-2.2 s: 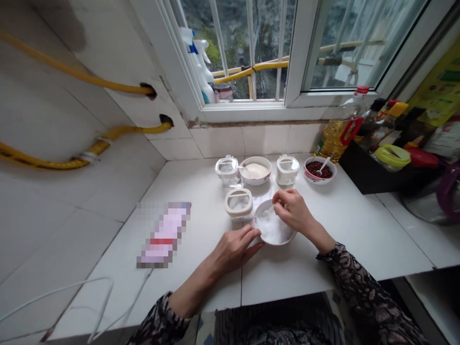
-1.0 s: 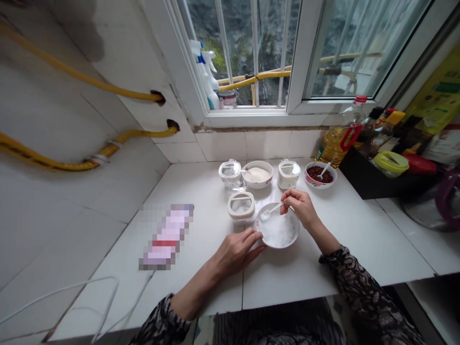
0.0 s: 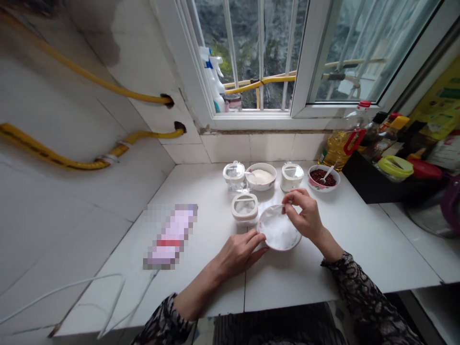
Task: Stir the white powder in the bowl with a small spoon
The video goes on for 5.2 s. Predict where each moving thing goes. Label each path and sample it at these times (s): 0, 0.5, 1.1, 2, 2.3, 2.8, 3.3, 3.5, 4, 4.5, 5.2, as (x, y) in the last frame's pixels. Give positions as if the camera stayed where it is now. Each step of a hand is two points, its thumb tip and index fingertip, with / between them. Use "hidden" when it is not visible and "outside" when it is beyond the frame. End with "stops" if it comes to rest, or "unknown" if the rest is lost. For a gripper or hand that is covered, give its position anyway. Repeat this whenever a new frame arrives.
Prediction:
small white plastic spoon: (279, 211) (279, 214) (275, 216) (276, 215) (278, 207) (255, 205) (273, 215) (277, 213) (275, 215) (276, 209) (278, 207)
right hand: (287, 204)/(282, 208) (286, 208)/(283, 211) (283, 210)/(280, 214) (284, 208)/(281, 209) (289, 200)/(287, 200) (271, 208)/(264, 211) (281, 209)/(277, 213) (286, 206)/(282, 208) (283, 209)/(279, 213) (287, 201)/(284, 201) (287, 202)/(282, 204)

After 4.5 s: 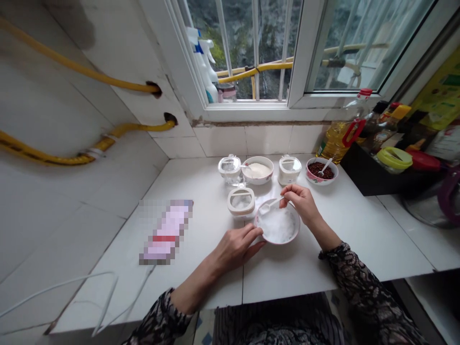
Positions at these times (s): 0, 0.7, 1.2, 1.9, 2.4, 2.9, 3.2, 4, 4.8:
small white plastic spoon: (273, 203) (275, 201) (271, 209) (276, 202) (251, 205) (275, 206) (273, 206) (272, 209) (274, 206)
right hand: (284, 195)/(281, 195) (284, 196)/(279, 198) (279, 204)/(276, 208) (287, 194)/(285, 194) (264, 203)/(258, 207) (281, 200)/(276, 203) (282, 200)/(276, 202) (280, 202)/(275, 207) (283, 199)/(279, 202)

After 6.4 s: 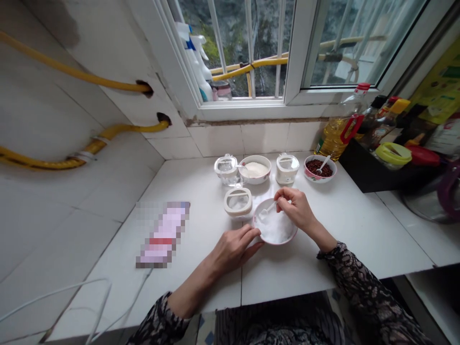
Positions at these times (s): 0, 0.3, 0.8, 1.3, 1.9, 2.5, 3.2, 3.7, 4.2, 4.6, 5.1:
small white plastic spoon: (271, 206) (269, 209) (271, 201) (249, 202) (270, 207) (269, 208) (248, 202) (275, 204) (273, 209) (270, 210) (273, 204)
right hand: (280, 199)/(275, 204) (277, 202)/(273, 209) (282, 193)/(279, 194) (265, 202)/(256, 206) (277, 200)/(272, 204) (279, 200)/(275, 204) (264, 201)/(256, 205) (283, 197)/(278, 202) (280, 201)/(275, 206) (278, 203)/(273, 208) (284, 195)/(280, 196)

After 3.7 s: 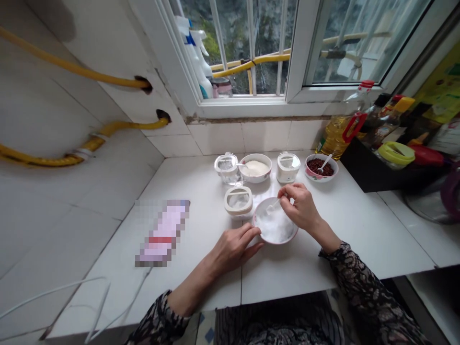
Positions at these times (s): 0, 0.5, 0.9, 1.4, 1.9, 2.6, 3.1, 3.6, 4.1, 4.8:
small white plastic spoon: (275, 203) (273, 208) (270, 210) (273, 203) (248, 203) (272, 206) (271, 207) (272, 207) (272, 202) (266, 194)
right hand: (284, 196)/(279, 201) (280, 200)/(276, 205) (279, 202)/(274, 208) (285, 194)/(281, 196) (263, 204)/(255, 209) (278, 201)/(273, 204) (277, 202)/(270, 205) (280, 197)/(272, 201) (285, 191)/(278, 194) (281, 194)/(272, 193)

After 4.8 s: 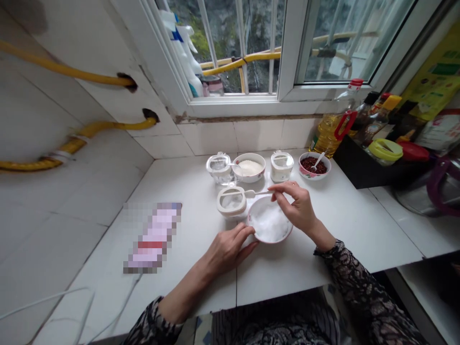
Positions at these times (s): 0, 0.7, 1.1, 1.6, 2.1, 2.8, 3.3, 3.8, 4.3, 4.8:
small white plastic spoon: (259, 194) (266, 209) (270, 212) (269, 202) (242, 203) (271, 212) (271, 212) (272, 208) (271, 208) (255, 189)
right hand: (275, 193)/(265, 193) (276, 198)/(269, 203) (277, 199)/(272, 207) (281, 192)/(275, 195) (261, 204)/(247, 205) (277, 200)/(273, 207) (277, 200)/(273, 208) (280, 196)/(276, 202) (279, 196)/(274, 202) (270, 191)/(263, 189)

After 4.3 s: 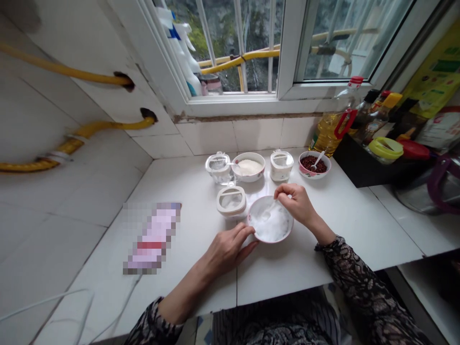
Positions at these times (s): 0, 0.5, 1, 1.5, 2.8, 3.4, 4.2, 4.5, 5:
small white plastic spoon: (271, 208) (254, 189) (263, 198) (267, 208) (266, 205) (261, 209) (264, 210) (265, 208) (264, 198)
right hand: (279, 195)/(274, 202) (269, 190)/(262, 189) (275, 194)/(267, 198) (275, 198)/(270, 205) (278, 196)/(271, 203) (271, 202)/(264, 207) (271, 202)/(266, 209) (273, 199)/(268, 205) (276, 191)/(271, 192)

